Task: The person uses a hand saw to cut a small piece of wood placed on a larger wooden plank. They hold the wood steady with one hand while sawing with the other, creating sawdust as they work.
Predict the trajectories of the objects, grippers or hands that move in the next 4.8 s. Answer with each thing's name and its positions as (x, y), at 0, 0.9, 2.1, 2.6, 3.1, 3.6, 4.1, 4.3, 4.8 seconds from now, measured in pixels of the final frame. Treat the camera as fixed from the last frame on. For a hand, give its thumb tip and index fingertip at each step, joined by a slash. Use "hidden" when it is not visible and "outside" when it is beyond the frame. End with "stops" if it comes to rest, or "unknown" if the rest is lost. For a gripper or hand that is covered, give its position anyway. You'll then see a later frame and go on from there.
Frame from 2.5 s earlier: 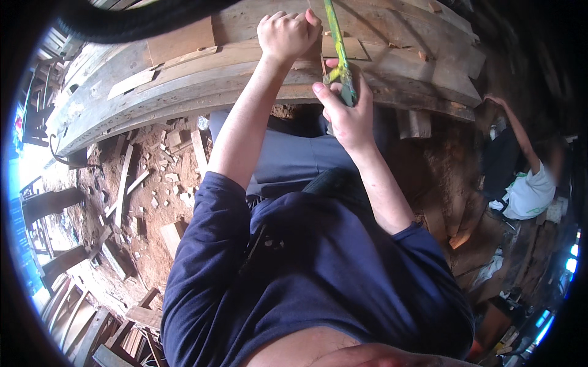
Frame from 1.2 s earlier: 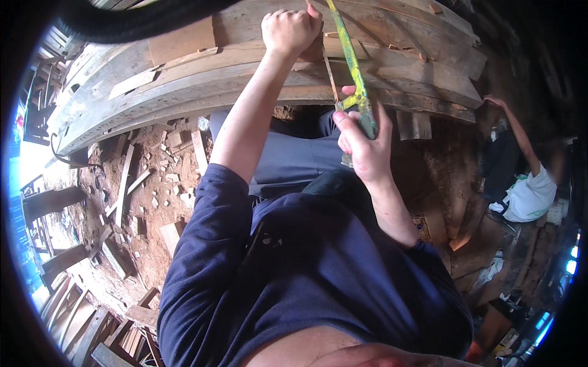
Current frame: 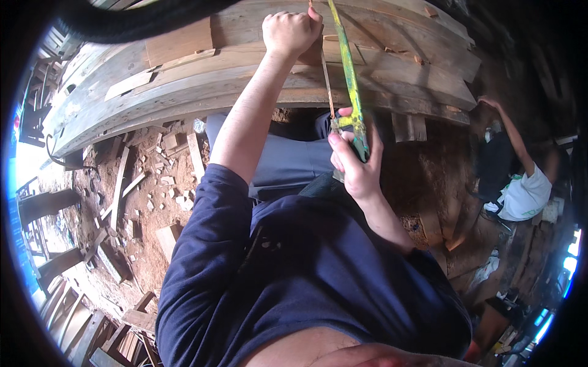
yellow-green hacksaw: (353, 90) (343, 45) (351, 95) (348, 64) (342, 47) (340, 45) (344, 62) (339, 68) (333, 52)
right hand: (331, 131)/(339, 109) (322, 75)/(329, 61) (329, 141)/(340, 120) (322, 100)/(332, 82) (318, 81)/(328, 66) (318, 75)/(327, 61) (323, 96)/(330, 79) (315, 110)/(325, 91) (308, 90)/(321, 73)

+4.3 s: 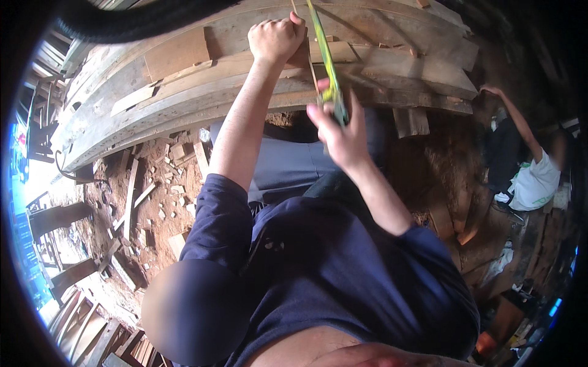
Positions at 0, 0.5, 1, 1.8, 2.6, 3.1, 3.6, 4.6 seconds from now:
yellow-green hacksaw: (330, 69) (322, 54) (326, 44) (330, 89) (336, 80) (336, 53) (335, 58) (341, 67)
left hand: (294, 16)/(286, 35) (298, 16)/(290, 35) (300, 19)/(293, 38) (295, 14)/(286, 33) (292, 13)/(284, 33) (298, 21)/(291, 39) (305, 20)/(299, 39) (305, 21)/(296, 42)
right hand: (310, 112)/(319, 92) (302, 93)/(313, 75) (310, 81)/(317, 65) (313, 129)/(322, 104) (321, 124)/(327, 105) (321, 85)/(325, 70) (313, 95)/(324, 76) (325, 101)/(330, 84)

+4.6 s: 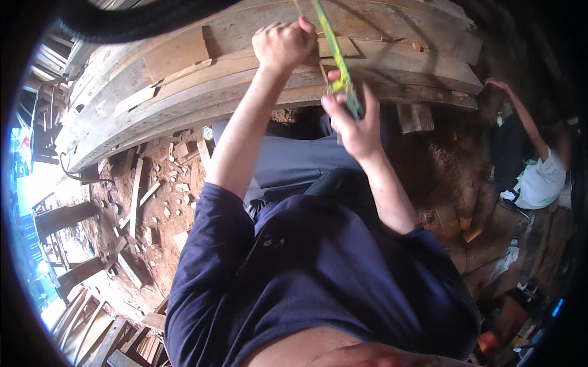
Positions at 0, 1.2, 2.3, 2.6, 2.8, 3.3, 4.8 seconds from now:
yellow-green hacksaw: (340, 62) (329, 53) (327, 36) (338, 62) (333, 64) (326, 45) (325, 50)
right hand: (324, 97)/(329, 80) (305, 90)/(316, 71) (312, 70)/(317, 56) (320, 102)/(325, 83) (315, 101)/(323, 82) (303, 83)/(314, 65) (309, 86)/(316, 71)

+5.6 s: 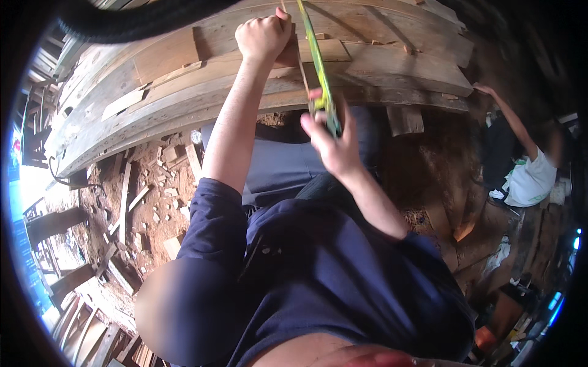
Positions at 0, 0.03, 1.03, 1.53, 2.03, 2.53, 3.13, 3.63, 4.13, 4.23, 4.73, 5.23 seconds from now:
yellow-green hacksaw: (322, 78) (324, 87) (330, 82) (334, 78) (373, 44) (334, 55) (319, 71) (343, 56) (324, 52) stops
right hand: (303, 117)/(310, 97) (306, 125)/(313, 104) (313, 120)/(318, 101) (316, 119)/(322, 99) (341, 86)/(349, 62) (312, 86)/(319, 68) (304, 106)/(310, 93) (324, 92)/(330, 78) (309, 84)/(312, 71) stops

